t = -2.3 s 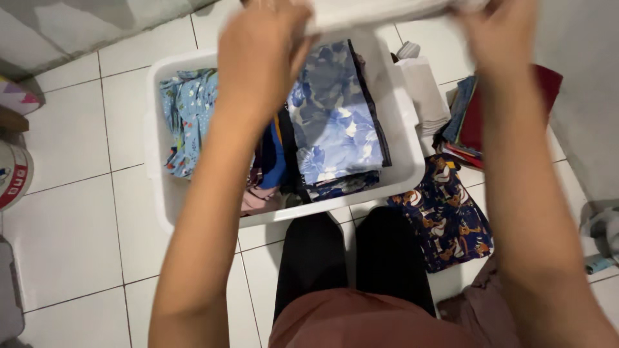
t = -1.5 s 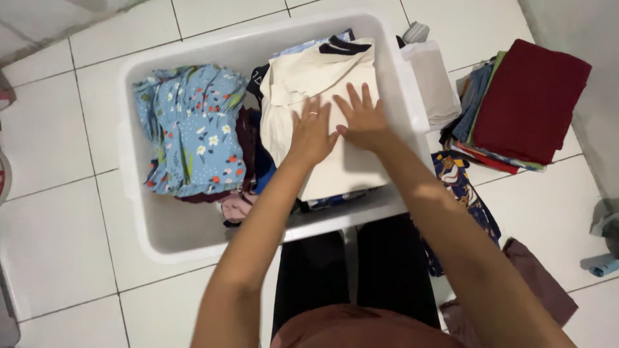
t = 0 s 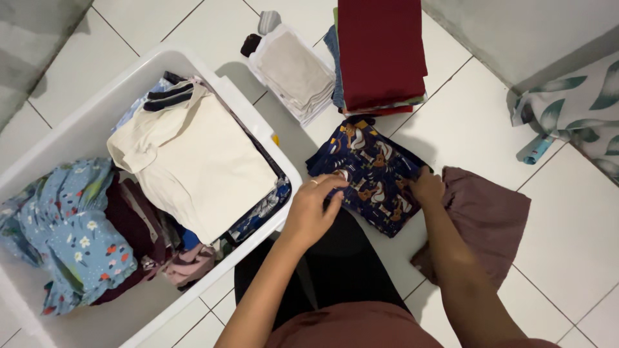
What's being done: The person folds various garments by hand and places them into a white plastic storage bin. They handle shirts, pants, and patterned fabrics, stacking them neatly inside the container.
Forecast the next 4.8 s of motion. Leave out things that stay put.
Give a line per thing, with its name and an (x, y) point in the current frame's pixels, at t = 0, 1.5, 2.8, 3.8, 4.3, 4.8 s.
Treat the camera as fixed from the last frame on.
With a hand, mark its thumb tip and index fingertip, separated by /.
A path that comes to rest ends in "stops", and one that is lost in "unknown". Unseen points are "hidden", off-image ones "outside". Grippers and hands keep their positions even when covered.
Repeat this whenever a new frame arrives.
navy cartoon-print garment: (369, 176) (33, 168) (207, 163) (195, 151) stops
blue shirt with yellow collar: (362, 126) (362, 126) (362, 126) (372, 172) stops
left hand: (342, 194)/(344, 183) outside (218, 152)/(189, 118) (371, 203)/(374, 191) (360, 200)/(364, 191) (358, 209)/(359, 196)
right hand: (411, 178)/(418, 174) (164, 28)/(168, 16) (196, 157)/(183, 124) (416, 177)/(434, 176) (405, 183)/(426, 188) (406, 167)/(412, 168)

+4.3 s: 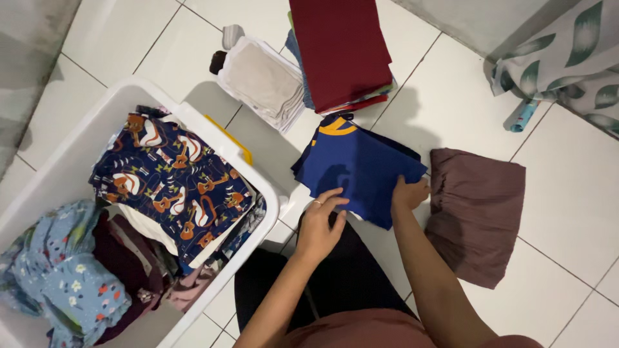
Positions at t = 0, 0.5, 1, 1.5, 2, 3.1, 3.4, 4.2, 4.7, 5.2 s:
blue shirt with yellow collar: (360, 172) (356, 175) (353, 219) (140, 182) (166, 184) (157, 192) stops
folded navy pants: hidden hidden (303, 194) (303, 194) (303, 194) (357, 171) (350, 170) (346, 172) (348, 174) (341, 178)
left hand: (343, 213)/(345, 202) (345, 221)/(344, 206) (324, 181)/(360, 177) (98, 203)/(127, 174) (153, 202)/(144, 200) (334, 200)/(324, 169) (339, 207)/(335, 182) (335, 214)/(331, 193) (339, 212)/(335, 192) (349, 201)/(346, 194)
right hand: (399, 177)/(421, 180) (392, 165)/(399, 165) (329, 300)/(301, 279) (152, 290)/(123, 285) (159, 213)/(135, 181) (389, 199)/(405, 195) (377, 198)/(398, 200) (378, 179)/(389, 158) (376, 184)/(384, 165) (372, 178)/(377, 172)

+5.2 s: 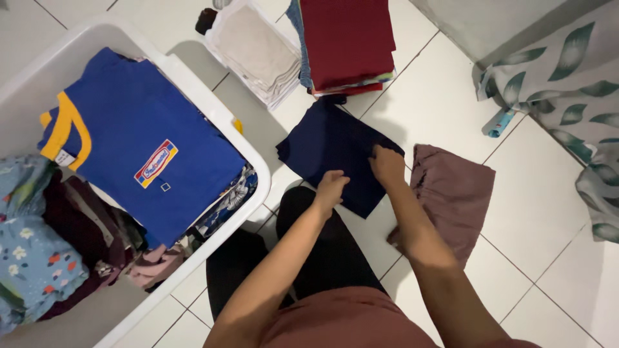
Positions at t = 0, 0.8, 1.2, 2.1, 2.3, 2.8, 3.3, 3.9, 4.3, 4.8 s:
folded navy pants: (339, 155) (338, 160) (348, 157) (223, 165) (63, 167) (130, 155) (176, 157) (172, 163) (127, 143) (132, 145)
left hand: (347, 178)/(343, 171) (331, 179)/(332, 176) (309, 183)/(312, 178) (238, 215)/(211, 170) (54, 201)/(5, 179) (151, 158)/(108, 135) (199, 165)/(176, 151) (201, 173)/(179, 160) (156, 156)/(112, 138) (171, 169)/(149, 152)
right hand: (370, 158)/(375, 152) (352, 172)/(358, 148) (330, 180)/(323, 160) (308, 169)/(274, 105) (100, 93)/(88, 76) (140, 140)/(118, 111) (180, 151)/(168, 127) (169, 161)/(158, 134) (151, 170)/(128, 148) (244, 163)/(232, 130)

